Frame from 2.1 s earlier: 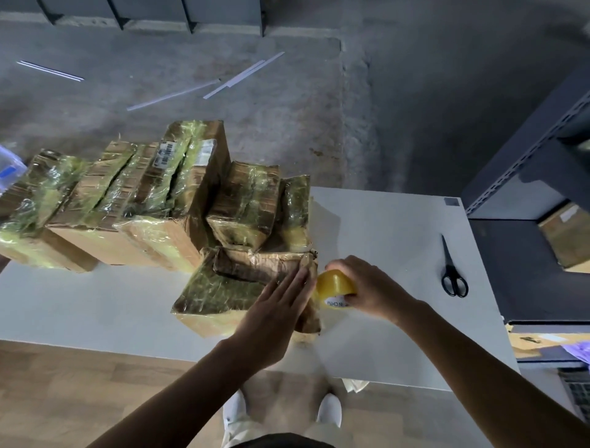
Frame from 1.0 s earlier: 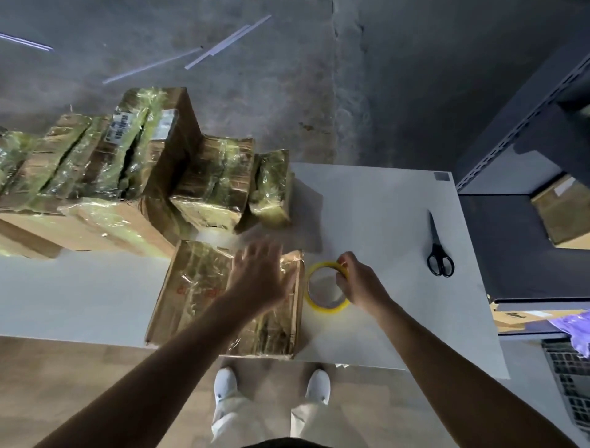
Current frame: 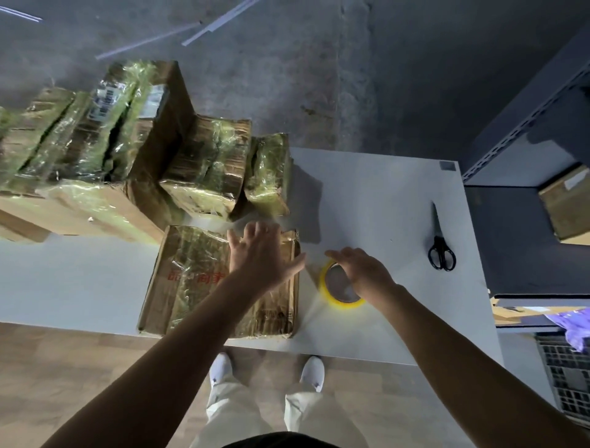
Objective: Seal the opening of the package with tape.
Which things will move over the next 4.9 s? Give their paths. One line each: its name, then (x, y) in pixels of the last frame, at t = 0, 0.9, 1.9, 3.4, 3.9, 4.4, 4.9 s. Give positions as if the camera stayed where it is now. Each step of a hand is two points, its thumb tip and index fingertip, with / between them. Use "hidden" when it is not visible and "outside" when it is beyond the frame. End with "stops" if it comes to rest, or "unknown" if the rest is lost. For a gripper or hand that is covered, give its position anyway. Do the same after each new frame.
black scissors: (440, 242) (440, 242) (377, 246) (328, 262) (331, 261) (330, 265) (329, 260)
left hand: (306, 251)/(279, 227) (367, 241)/(361, 226) (350, 303)/(345, 287) (324, 369)/(328, 333) (331, 374)/(333, 335) (337, 323)/(346, 291) (334, 323)/(342, 297)
right hand: (349, 280)/(327, 247) (412, 240)/(410, 227) (383, 267)/(377, 259) (339, 263)/(349, 259) (344, 263)/(351, 255) (342, 267)/(350, 261) (348, 249)/(347, 250)

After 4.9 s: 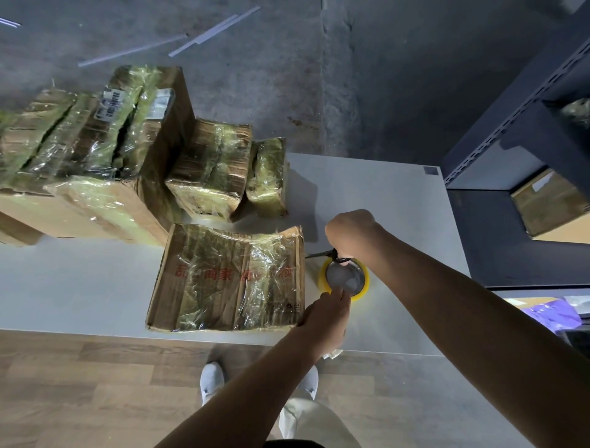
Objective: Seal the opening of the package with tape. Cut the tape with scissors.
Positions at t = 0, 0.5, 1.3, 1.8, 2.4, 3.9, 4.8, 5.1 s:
crumpled cardboard box with red print: (229, 278) (229, 278) (229, 278) (229, 278) (237, 272) (230, 278) (213, 267) (228, 270)
yellow tape roll: (345, 279) (351, 282) (367, 280) stops
black scissors: (332, 254) (352, 245) (380, 233) (376, 237) (371, 234) stops
left hand: (335, 316)/(342, 292) (341, 318)/(349, 287) (354, 315)/(361, 287) (328, 247)/(339, 237) (305, 222)/(296, 228) (294, 228)/(287, 240) (233, 195)/(238, 204) (262, 191)/(263, 192)
right hand: (348, 244)/(348, 244) (360, 251)/(373, 241) (376, 246)/(392, 234) (388, 249)/(387, 239) (312, 242)/(300, 227) (301, 250)/(304, 259) (269, 233)/(258, 223) (266, 234)/(273, 234)

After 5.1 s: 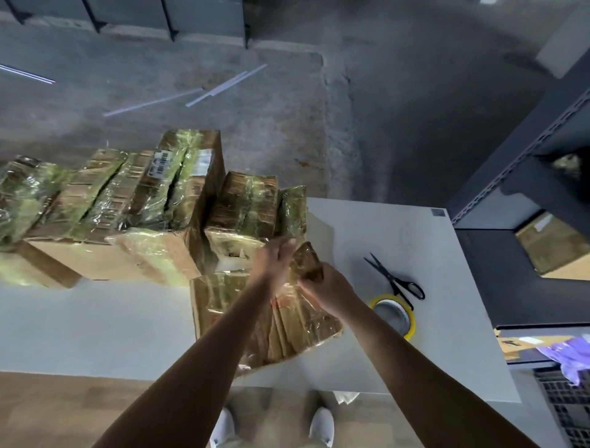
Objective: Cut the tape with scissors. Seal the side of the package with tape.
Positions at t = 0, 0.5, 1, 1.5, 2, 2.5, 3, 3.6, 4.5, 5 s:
crumpled cardboard box with red print: (265, 312) (280, 311) (297, 298) (300, 322) (280, 327) (275, 306) (279, 298) (284, 305) (278, 345) (301, 311)
yellow tape roll: (390, 319) (390, 319) (390, 319) (390, 319) (390, 319) (390, 319) (390, 319) (386, 320) (346, 264) (315, 246)
left hand: (294, 238)/(293, 238) (224, 286)/(222, 279) (240, 293)/(235, 286) (237, 282)/(250, 263) (291, 288)/(285, 248) (321, 315)/(305, 245) (348, 313)/(334, 251) (392, 308)/(391, 310) (272, 268)/(246, 256) (249, 279)/(231, 278)
right hand: (297, 277)/(302, 277) (317, 285)/(325, 255) (324, 260)/(335, 253) (301, 260)/(295, 233) (327, 288)/(328, 272) (331, 267)/(342, 282) (365, 276)/(359, 288) (407, 307)/(410, 293) (362, 256)/(364, 242) (329, 241)/(328, 223)

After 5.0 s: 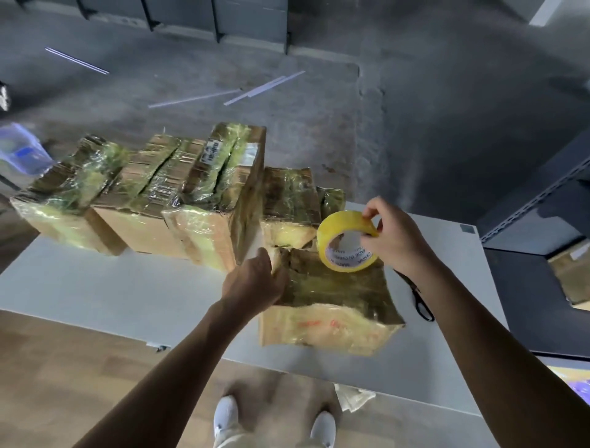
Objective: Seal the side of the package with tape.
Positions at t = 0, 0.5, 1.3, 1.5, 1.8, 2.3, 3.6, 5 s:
crumpled cardboard box with red print: (330, 300) (330, 301) (304, 311) (289, 310) (276, 294) (298, 299) stops
yellow tape roll: (348, 241) (331, 239) (319, 247) (322, 248) (344, 252) (350, 290) (335, 307) (329, 311)
left hand: (284, 264)/(266, 262) (293, 279)/(295, 259) (290, 291)/(277, 309) (272, 277)/(261, 295) (319, 290)/(301, 291) (303, 350)/(300, 327) (300, 302)/(306, 308) (284, 312)/(290, 312)
right hand: (363, 238)/(365, 220) (343, 233)/(344, 215) (331, 243)/(334, 223) (335, 244)/(339, 226) (358, 248)/(362, 231) (360, 290)/(366, 270) (352, 314)/(350, 289) (335, 331)/(329, 285)

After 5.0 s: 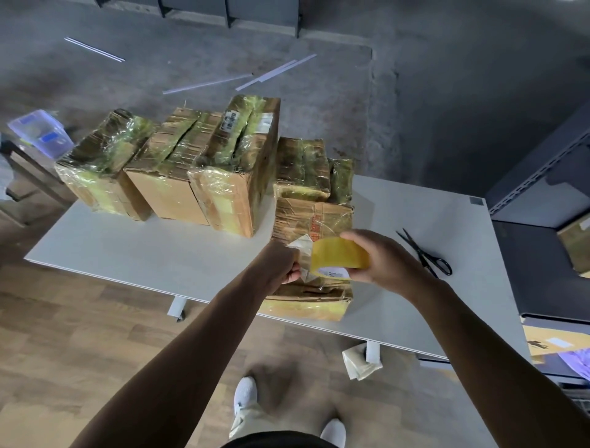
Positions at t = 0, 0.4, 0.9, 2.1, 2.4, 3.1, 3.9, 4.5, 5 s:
yellow tape roll: (339, 257) (352, 252) (352, 254) (337, 276) (349, 287) (334, 285) (318, 287) (317, 285) (327, 283)
left hand: (298, 261)/(304, 261) (308, 246)/(315, 257) (322, 257)/(321, 258) (297, 266)/(295, 276) (279, 265)/(277, 275) (251, 276)/(249, 283) (251, 288)/(248, 299) (255, 270)/(249, 272) (283, 276)/(265, 278)
right hand: (345, 276)/(339, 235) (354, 269)/(347, 233) (355, 268)/(349, 233) (330, 293)/(318, 249) (338, 299)/(324, 273) (317, 286)/(304, 269) (299, 283)/(284, 269) (303, 282)/(281, 259) (334, 278)/(305, 260)

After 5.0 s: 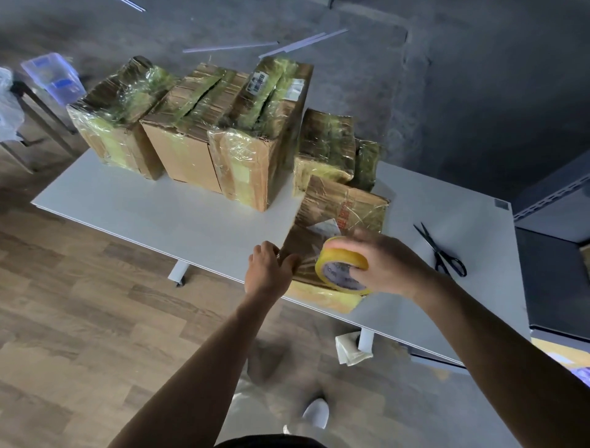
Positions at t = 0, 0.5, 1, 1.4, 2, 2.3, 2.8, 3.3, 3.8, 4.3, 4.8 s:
crumpled cardboard box with red print: (332, 242) (335, 243) (337, 242) (334, 242) (333, 241) (338, 240) (344, 236) (329, 230) (327, 229) (327, 226) (312, 228)
yellow tape roll: (344, 268) (378, 275) (400, 299) (391, 298) (390, 300) (399, 300) (391, 221) (394, 264) (381, 258) (374, 254) (387, 273)
left hand: (295, 255)/(276, 254) (296, 253)/(278, 249) (286, 272)/(293, 249) (325, 264)/(318, 253) (340, 307)/(346, 278) (343, 279)/(350, 282) (320, 246)/(329, 230) (301, 263)/(305, 236) (323, 243)/(304, 232) (311, 240)/(299, 213) (298, 238)/(292, 236)
right hand: (352, 264)/(323, 240) (370, 288)/(360, 253) (388, 293)/(368, 269) (383, 292)/(364, 270) (391, 297)/(368, 276) (407, 295)/(380, 272) (406, 220)/(402, 184) (390, 251)/(364, 225) (373, 245)/(351, 219) (376, 255)/(350, 222) (363, 260)/(348, 240)

